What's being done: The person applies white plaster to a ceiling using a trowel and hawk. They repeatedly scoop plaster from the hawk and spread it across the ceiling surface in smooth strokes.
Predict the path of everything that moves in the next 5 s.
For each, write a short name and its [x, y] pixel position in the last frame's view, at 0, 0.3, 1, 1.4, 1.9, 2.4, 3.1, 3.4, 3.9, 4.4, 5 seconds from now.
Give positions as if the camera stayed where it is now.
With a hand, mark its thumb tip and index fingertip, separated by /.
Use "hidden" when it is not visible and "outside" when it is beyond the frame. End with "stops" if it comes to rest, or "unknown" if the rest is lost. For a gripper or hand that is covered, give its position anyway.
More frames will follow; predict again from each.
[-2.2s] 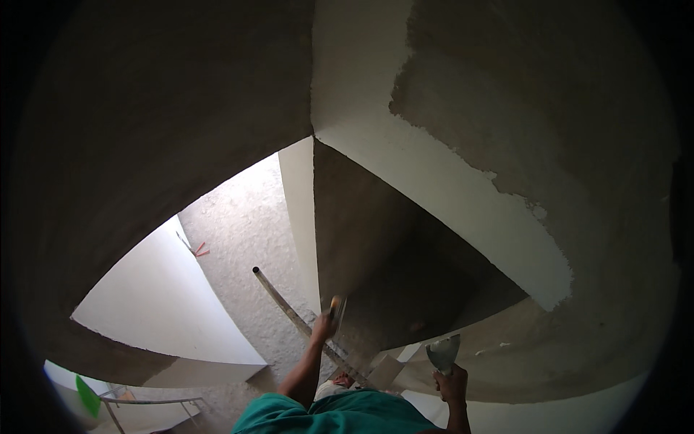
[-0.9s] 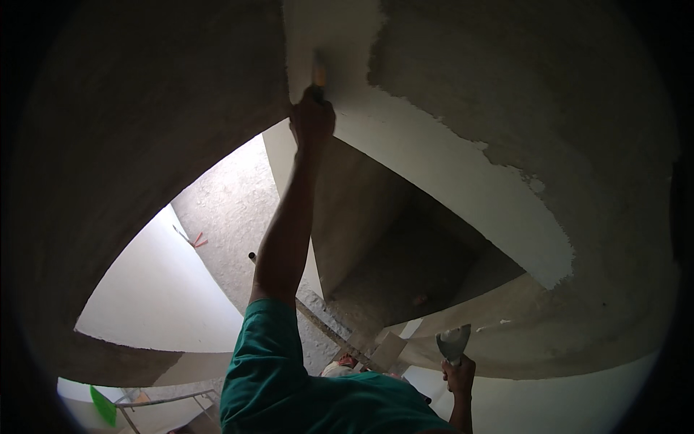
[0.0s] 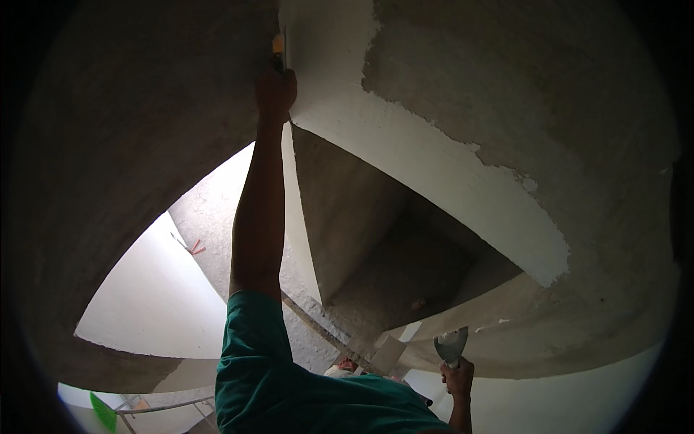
wide finishing trowel with orange handle: [281, 56] [278, 53] [290, 351] [283, 359] [308, 312] outside outside outside outside outside outside
metal putty knife: [451, 348] [451, 348] [447, 332] [434, 326] [437, 327] [438, 328] [445, 329] [440, 325] stops
left hand: [289, 72]/[280, 66] [287, 70]/[279, 69] [293, 349]/[288, 356] [286, 356]/[283, 360] [301, 314]/[298, 314] outside outside [316, 10]/outside outside [326, 11]/outside outside
right hand: [443, 365]/[446, 366] [444, 365]/[446, 366] [443, 352]/[446, 353] [433, 346]/[436, 346] [433, 349]/[437, 349] [432, 350]/[436, 351] [437, 349]/[441, 350] [435, 346]/[438, 347] stops

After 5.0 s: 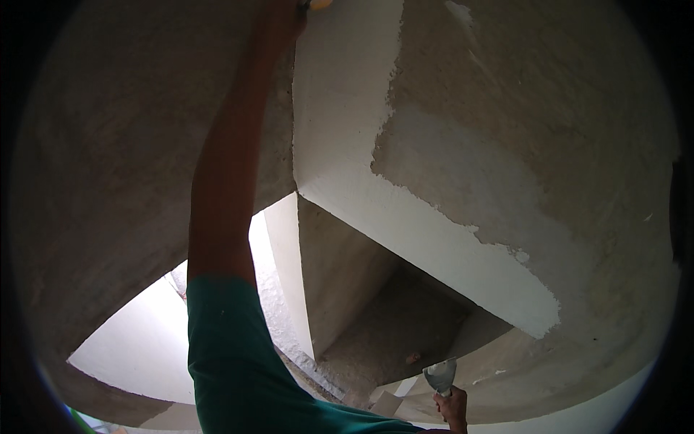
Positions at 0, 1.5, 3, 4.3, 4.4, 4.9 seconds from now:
wide finishing trowel with orange handle: [314, 4] [357, 29] [378, 391] [414, 405] stops
metal putty knife: [441, 376] [440, 378] [394, 369] [444, 384] stops
left hand: [296, 11]/outside [334, 43]/[356, 12] [364, 396]/[367, 394] [300, 54]/[297, 56] [300, 56]/[296, 57] [291, 50]/[289, 44]
right hand: [435, 395]/[438, 397] [434, 397]/[438, 397] [386, 387]/[395, 380] [429, 399]/[438, 398] stops

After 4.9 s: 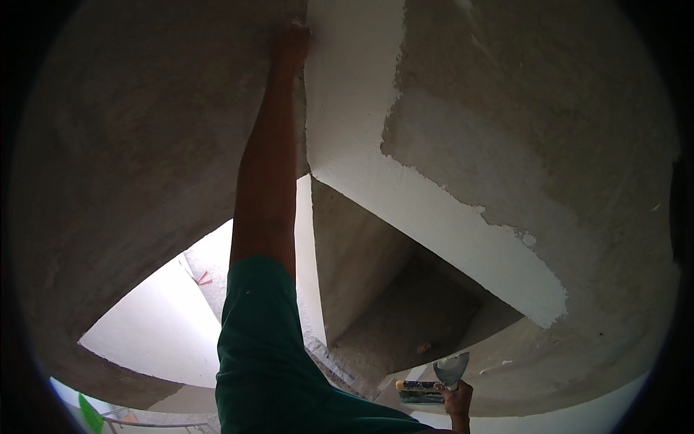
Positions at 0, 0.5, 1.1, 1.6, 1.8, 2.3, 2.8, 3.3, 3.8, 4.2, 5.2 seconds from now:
wide finishing trowel with orange handle: [421, 392] [418, 390] [419, 390] [407, 381] [396, 374] [340, 333] [282, 90] [293, 35] [292, 28] [325, 30] [299, 39]
metal putty knife: [451, 370] [446, 368] [448, 368] [430, 355] [405, 339] [429, 331] [424, 353] [447, 368] [447, 367] [452, 367] [455, 368]
left hand: [300, 37]/[297, 32] [297, 49]/[295, 32] [310, 46]/[303, 27] [329, 253]/[321, 244] [387, 380]/[387, 368] [336, 347]/[338, 338] [296, 105]/[285, 99] [295, 37]/[283, 41] [294, 40]/[282, 43] [322, 44]/[305, 39] [310, 59]/[299, 63]
right hand: [436, 386]/[444, 386] [434, 383]/[441, 382] [435, 383]/[442, 383] [422, 375]/[429, 369] [405, 365]/[414, 349] [422, 355]/[433, 350] [424, 373]/[432, 370] [437, 386]/[443, 389] [437, 386]/[444, 389] [441, 385]/[446, 389] [445, 386]/[450, 389]

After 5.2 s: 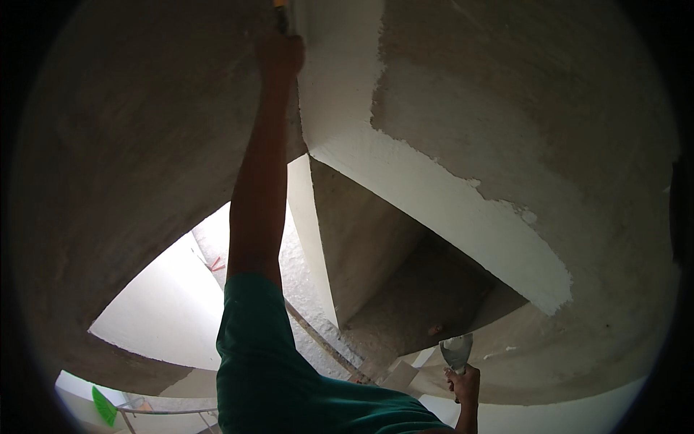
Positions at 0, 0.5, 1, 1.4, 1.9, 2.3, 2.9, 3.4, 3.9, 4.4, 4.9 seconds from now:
wide finishing trowel with orange handle: [285, 22] [295, 16] [298, 3] [321, 35] [346, 72] [332, 1] [349, 44] [325, 285] outside [278, 408] [265, 430]
metal putty knife: [457, 353] [456, 356] [454, 358] [455, 359] [456, 358] [452, 355] [451, 358] [444, 358] [412, 359] [387, 405] [354, 424]
left hand: [297, 40]/[287, 45] [305, 38]/[293, 42] [309, 20]/[298, 3] outside [325, 95]/[338, 62] [309, 23]/outside [319, 57]/[337, 25] [312, 302]/[315, 291] [287, 430]/[282, 428] [275, 408]/[280, 412] [266, 432]/[270, 432]
right hand: [446, 371]/[450, 374] [445, 374]/[450, 377] [443, 376]/[447, 379] [444, 377]/[448, 381] [445, 376]/[449, 380] [442, 375]/[447, 377] [441, 376]/[445, 380] [438, 377]/[440, 379] [414, 376]/[418, 374] [389, 419]/[400, 412] outside/[368, 431]

